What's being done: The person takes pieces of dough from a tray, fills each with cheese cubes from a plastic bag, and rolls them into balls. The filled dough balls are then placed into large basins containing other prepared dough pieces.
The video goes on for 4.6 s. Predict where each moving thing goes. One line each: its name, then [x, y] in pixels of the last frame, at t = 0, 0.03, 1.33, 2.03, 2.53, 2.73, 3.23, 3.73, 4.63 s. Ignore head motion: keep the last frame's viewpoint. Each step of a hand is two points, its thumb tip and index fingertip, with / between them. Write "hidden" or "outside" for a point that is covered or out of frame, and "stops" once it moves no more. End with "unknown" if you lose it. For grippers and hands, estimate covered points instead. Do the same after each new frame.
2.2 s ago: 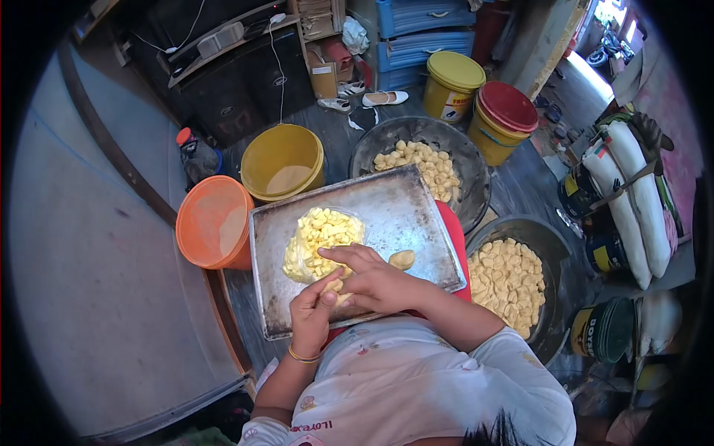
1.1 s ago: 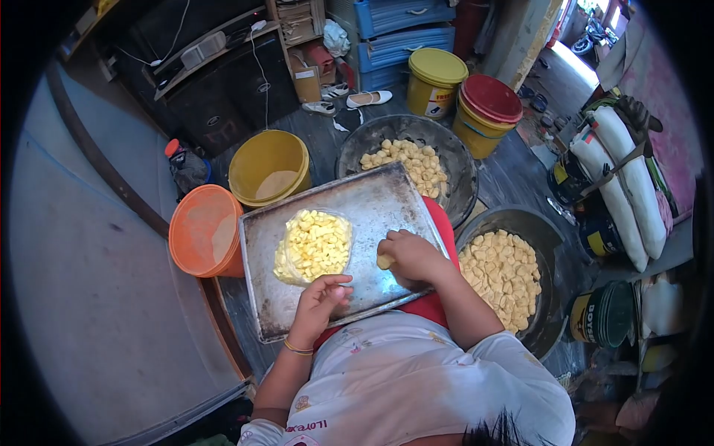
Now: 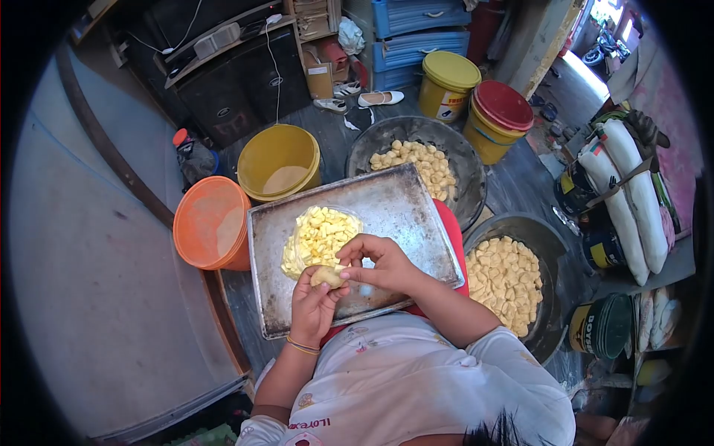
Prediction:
dough piece: [326, 277] [326, 275] [331, 287] [340, 283] [344, 285] [346, 276] hidden hidden hidden
left hand: [324, 282]/[326, 266] [323, 282]/[326, 266] [331, 288]/[323, 273] [330, 287]/[326, 276] [328, 281]/[329, 271] [337, 287]/[341, 265] [370, 298]/[369, 281] [497, 277]/[501, 250] [503, 267]/[500, 263]
right hand: [343, 278]/[337, 262] [343, 281]/[337, 263] [360, 313]/[334, 284] [347, 295]/[338, 274] [353, 289]/[345, 275] [362, 278]/[359, 266] [473, 196]/[481, 181] [481, 220]/[494, 206] [500, 314]/[507, 307]

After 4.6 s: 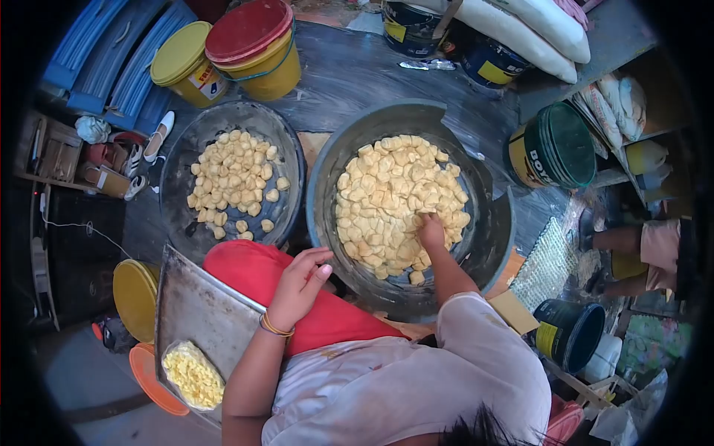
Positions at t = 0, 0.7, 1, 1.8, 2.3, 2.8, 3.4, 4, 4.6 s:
clump of dough pieces: [422, 221] [318, 257] [310, 246] [307, 271] [304, 274] [303, 275] [309, 269] stops
left hand: [329, 269]/[329, 256] [308, 256]/[306, 248] [298, 250]/[293, 230] [296, 249]/[307, 254] [298, 257]/[304, 260] [299, 259]/[301, 262] [310, 257]/[319, 255] [309, 266]/[316, 242] [309, 263]/[311, 239]
right hand: [421, 230]/[423, 216] [324, 278]/[308, 253] [317, 265]/[310, 230] [349, 214]/[345, 199] [402, 251]/[404, 244] [430, 207]/[424, 205] [360, 180]/[359, 168] [395, 194]/[398, 185] [381, 230]/[385, 218]

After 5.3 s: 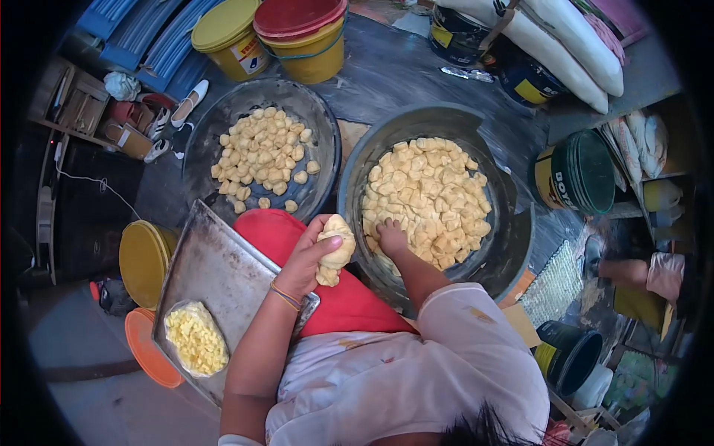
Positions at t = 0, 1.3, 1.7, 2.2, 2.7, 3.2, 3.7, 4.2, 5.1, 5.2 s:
clump of dough pieces: [334, 249] [227, 359] [225, 374] [218, 404] stops
clump of dough pieces: hidden [398, 218] [317, 263] [222, 361] [218, 351] stops
dough piece: hidden hidden hidden [220, 381] [220, 394] [205, 392] [205, 395] [133, 254] hidden hidden
dough piece: hidden hidden hidden hidden hidden hidden hidden [244, 370] [210, 390] [207, 389]
left hand: [339, 234]/[340, 221] [233, 336]/[245, 308] [250, 362]/[234, 343] [216, 383]/[213, 372] [223, 399]/[214, 395] [204, 396]/[205, 391] [212, 399]/[202, 396] [258, 371]/[229, 354] [207, 395]/[201, 376] [204, 395]/[199, 376]
right hand: [378, 242]/[380, 229] [393, 229]/[401, 220] [328, 253]/[326, 221] [213, 336]/[201, 326] [200, 347]/[192, 345] [209, 396]/[200, 389] [217, 398]/[198, 392] [185, 306]/[155, 289] [211, 361]/[207, 355] [208, 362]/[203, 357]

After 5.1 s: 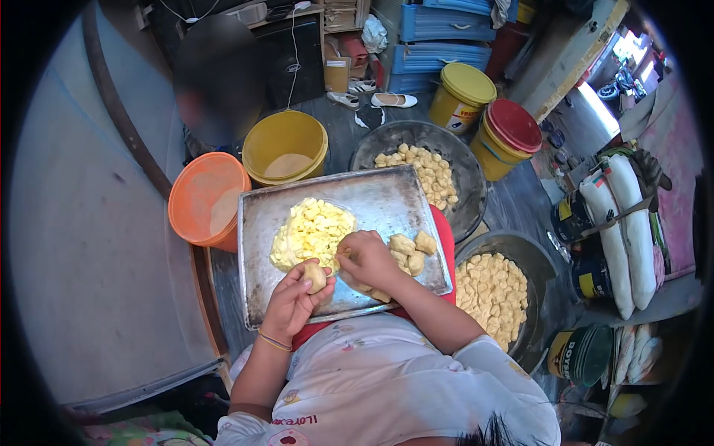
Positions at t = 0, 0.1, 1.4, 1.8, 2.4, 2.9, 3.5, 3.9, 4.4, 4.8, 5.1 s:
dough piece: hidden hidden [400, 245] [350, 293] [306, 276] [321, 269] [319, 265] [370, 220] hidden hidden hidden
dough piece: hidden hidden [370, 279] [370, 279] [370, 279] [370, 279] [370, 279] [370, 279] [364, 280] [300, 264] [293, 267]
left hand: [308, 279]/[316, 261] [306, 276]/[315, 259] [352, 288]/[363, 276] [342, 276]/[344, 253] [306, 281]/[301, 266] [311, 276]/[316, 263] [323, 267]/[314, 249] [340, 278]/[334, 255] [326, 275]/[325, 260] [300, 270]/[300, 250] [291, 273]/[291, 253]
right hand: [339, 260]/[341, 253] [341, 258]/[341, 250] [402, 235]/[403, 214] [341, 271]/[338, 259] [327, 263]/[327, 251] [323, 281]/[325, 262] [332, 286]/[319, 252] [378, 235]/[376, 212] [370, 285]/[363, 269] [358, 297]/[356, 286] [344, 272]/[336, 267]

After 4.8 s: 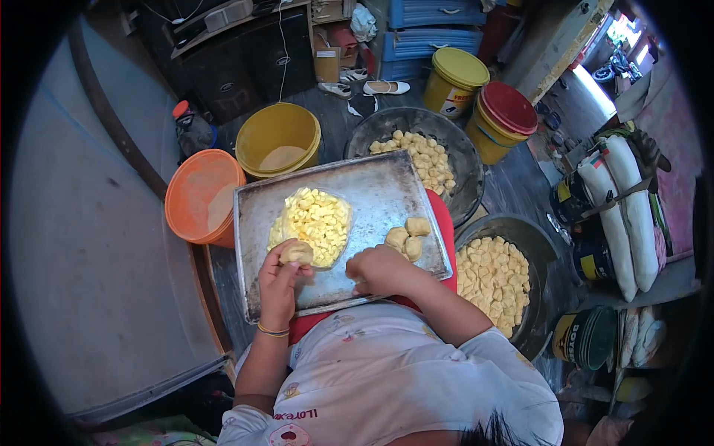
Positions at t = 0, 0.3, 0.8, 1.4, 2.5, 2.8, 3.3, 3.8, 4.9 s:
dough piece: [296, 254] [289, 258] [300, 261] [322, 275] [465, 152] hidden hidden hidden hidden
dough piece: [381, 280] [381, 280] [381, 280] hidden [382, 275] [341, 258] [272, 261] [293, 253] [288, 244]
left hand: [296, 261]/[296, 241] [288, 264]/[287, 244] [298, 268]/[299, 247] [326, 278]/[328, 257] [340, 269]/[345, 257] [343, 273]/[341, 254] [268, 266]/[268, 260] [294, 263]/[292, 254] [288, 250]/[286, 243]
right hand: [357, 285]/[355, 274] [342, 261]/[333, 256] [339, 254]/[341, 249] [334, 294]/[319, 272] [390, 272]/[376, 259] [346, 261]/[348, 250] [312, 251]/[304, 240] [309, 261]/[305, 245] [324, 236]/[317, 220]

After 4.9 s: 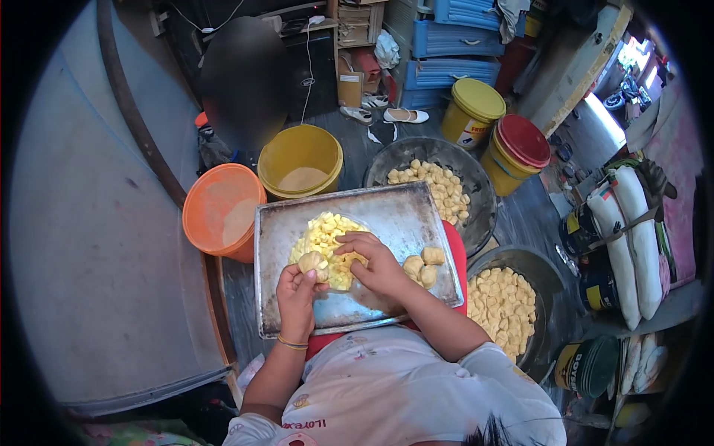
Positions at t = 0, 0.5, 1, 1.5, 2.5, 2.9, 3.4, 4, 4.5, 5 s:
clump of dough pieces: [423, 266] [423, 266] [421, 271] [420, 275] [410, 272] [410, 272] [410, 272] [410, 272] [406, 282] [425, 277]
dough piece: [312, 265] [340, 277] [379, 249] hidden hidden hidden hidden hidden hidden hidden
dough piece: hidden hidden hidden [414, 272] [319, 287] [320, 282] [320, 282] [399, 251] hidden hidden
dough piece: hidden hidden hidden hidden hidden hidden hidden hidden [399, 273] [306, 292]
left hand: [311, 271]/[308, 264] [336, 293]/[332, 278] [344, 294]/[344, 275] [352, 297]/[356, 285] [319, 293]/[320, 270] [316, 286]/[318, 268] [316, 283]/[318, 265] [321, 281]/[314, 234] [354, 294]/[357, 276] [315, 290]/[306, 283]
right hand: [346, 261]/[340, 245] [348, 277]/[337, 261] [383, 255]/[378, 236] [426, 259]/[424, 248] [345, 256]/[339, 245] [344, 258]/[341, 247] [331, 286]/[322, 270] [382, 267]/[389, 248] [401, 280]/[402, 262] [337, 262]/[332, 249]

